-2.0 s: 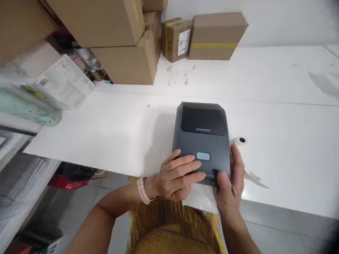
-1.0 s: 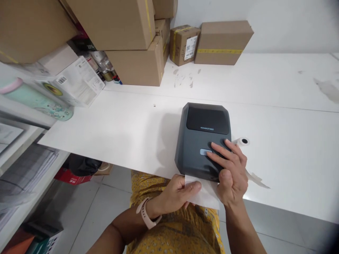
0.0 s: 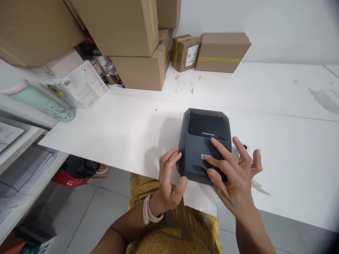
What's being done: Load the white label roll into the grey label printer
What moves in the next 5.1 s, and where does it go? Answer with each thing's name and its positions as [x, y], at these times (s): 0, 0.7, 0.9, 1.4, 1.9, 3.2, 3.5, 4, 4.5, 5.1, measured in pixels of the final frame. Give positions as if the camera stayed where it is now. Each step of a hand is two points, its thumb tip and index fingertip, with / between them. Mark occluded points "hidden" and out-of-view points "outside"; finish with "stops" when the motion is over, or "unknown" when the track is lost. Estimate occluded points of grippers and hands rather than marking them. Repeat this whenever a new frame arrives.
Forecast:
grey label printer: [204, 145] [204, 147] [205, 148] [212, 144] [206, 126] [204, 124] [204, 123] [205, 122] [204, 124] [202, 122]
wide white label roll: hidden hidden hidden hidden [201, 135] [267, 122] [242, 127] [231, 127] stops
small white paper roll: [245, 148] [245, 148] [245, 148] [245, 148] [245, 148] [245, 148] [245, 148] [245, 148] [281, 144] [200, 139]
left hand: [183, 179]/[180, 157] [197, 181]/[176, 148] [197, 182]/[175, 147] [175, 152]/[167, 126] [190, 140]/[184, 116] [187, 140]/[176, 112] [187, 140]/[177, 112] [188, 139]/[178, 112] [187, 140]/[181, 114] [187, 140]/[182, 114]
right hand: [209, 166]/[205, 161] [213, 171]/[207, 159] [232, 183]/[230, 158] [258, 184]/[264, 135] unknown

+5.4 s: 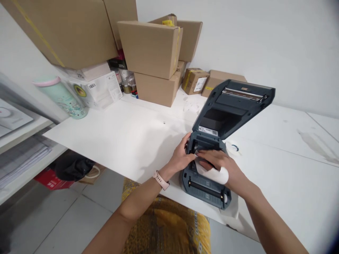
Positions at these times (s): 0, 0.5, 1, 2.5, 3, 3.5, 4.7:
grey label printer: [209, 143] [209, 143] [209, 143] [211, 145] [215, 165] [213, 164] [215, 166]
left hand: [194, 156]/[192, 132] [194, 157]/[192, 133] [196, 157]/[192, 134] [203, 188]/[186, 151] [203, 194]/[176, 151] [202, 201]/[184, 154] [218, 173]/[203, 135]
right hand: [201, 163]/[195, 159] [205, 189]/[195, 179] [206, 198]/[197, 188] [283, 89]/[257, 92] [246, 199]/[237, 168] [224, 192]/[226, 173] [204, 217]/[202, 206]

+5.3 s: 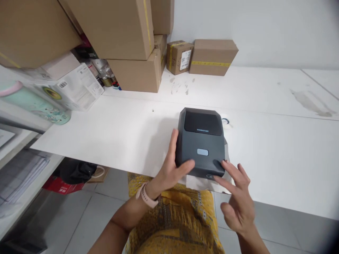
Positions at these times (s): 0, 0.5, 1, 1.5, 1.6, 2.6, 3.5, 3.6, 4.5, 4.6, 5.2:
grey label printer: [201, 143] [205, 140] [198, 124] [199, 122] stops
wide white label roll: [226, 124] [226, 124] [226, 124] [226, 124] [226, 124] [226, 124] hidden hidden [193, 131] [193, 131] [197, 133]
small white paper roll: [194, 139] [194, 139] [194, 139] [194, 139] [194, 139] [244, 139] [238, 140] stops
left hand: [195, 160]/[177, 130] [185, 179]/[172, 150] [181, 144]/[175, 128] [186, 138]/[178, 114] [186, 138]/[177, 113] [181, 137]/[180, 113] [179, 138]/[180, 114] [179, 137]/[180, 114] [178, 137]/[180, 115] [178, 137]/[180, 115] [182, 136]/[181, 117]
right hand: [222, 198]/[212, 176] [226, 170]/[224, 142] [226, 81]/[217, 69] [207, 119]/[203, 122] [203, 127]/[199, 128] [238, 140]/[243, 136] unknown

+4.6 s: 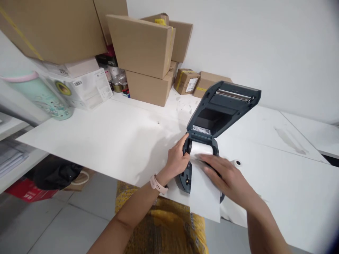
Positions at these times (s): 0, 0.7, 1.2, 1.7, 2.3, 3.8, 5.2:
grey label printer: [204, 141] [206, 141] [207, 142] [209, 145] [212, 163] stops
left hand: [184, 154]/[189, 133] [188, 154]/[189, 135] [199, 175]/[186, 149] [203, 185]/[180, 153] [198, 194]/[175, 156] [208, 209]/[196, 233] [190, 191]/[184, 163]
right hand: [204, 169]/[198, 157] [204, 194]/[199, 177] [216, 190]/[213, 174] unknown

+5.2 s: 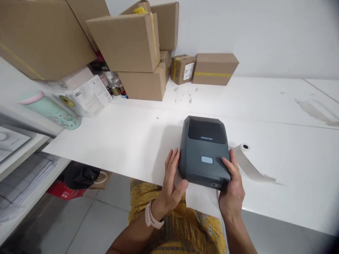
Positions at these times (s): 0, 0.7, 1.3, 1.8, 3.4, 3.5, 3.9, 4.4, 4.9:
grey label printer: [205, 152] [210, 139] [203, 129] stops
wide white label roll: [200, 141] [200, 141] [200, 141] [199, 138] [230, 136] stops
small white paper roll: [244, 150] [244, 150] [244, 150] [244, 150] [269, 149] [284, 145] [199, 143] [198, 144] [197, 146]
left hand: [187, 180]/[179, 153] [177, 131]/[181, 116] [192, 144]/[184, 120] [184, 144]/[180, 119] stops
right hand: [231, 178]/[220, 158] [257, 145]/[265, 109] [244, 57]/[246, 50] [193, 146]/[190, 131] [273, 148]/[249, 143] [278, 146]/[248, 139] [195, 145]/[194, 141] [200, 151]/[195, 149] [205, 176]/[196, 163]

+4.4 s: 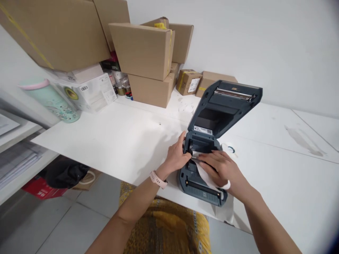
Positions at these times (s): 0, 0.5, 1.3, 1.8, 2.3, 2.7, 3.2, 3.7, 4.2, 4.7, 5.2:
grey label printer: [206, 142] [206, 142] [206, 142] [207, 143] [214, 157] [206, 164] [206, 164] [207, 164] [206, 162] [212, 163] hidden
left hand: [187, 154]/[185, 131] [188, 155]/[185, 132] [194, 155]/[188, 132] [205, 222]/[207, 199] [193, 202]/[201, 204] [198, 212]/[200, 198] [200, 201]/[206, 186] [202, 199]/[201, 219] [212, 202]/[212, 225] [210, 204]/[211, 227] [175, 179]/[180, 195]
right hand: [202, 163]/[197, 160] [206, 190]/[198, 175] [206, 200]/[199, 187] [282, 108]/[273, 95] [260, 172]/[253, 144] [236, 203]/[224, 185] [231, 194]/[222, 187] [221, 191]/[207, 173] [214, 183]/[205, 176] [239, 200]/[246, 178] unknown

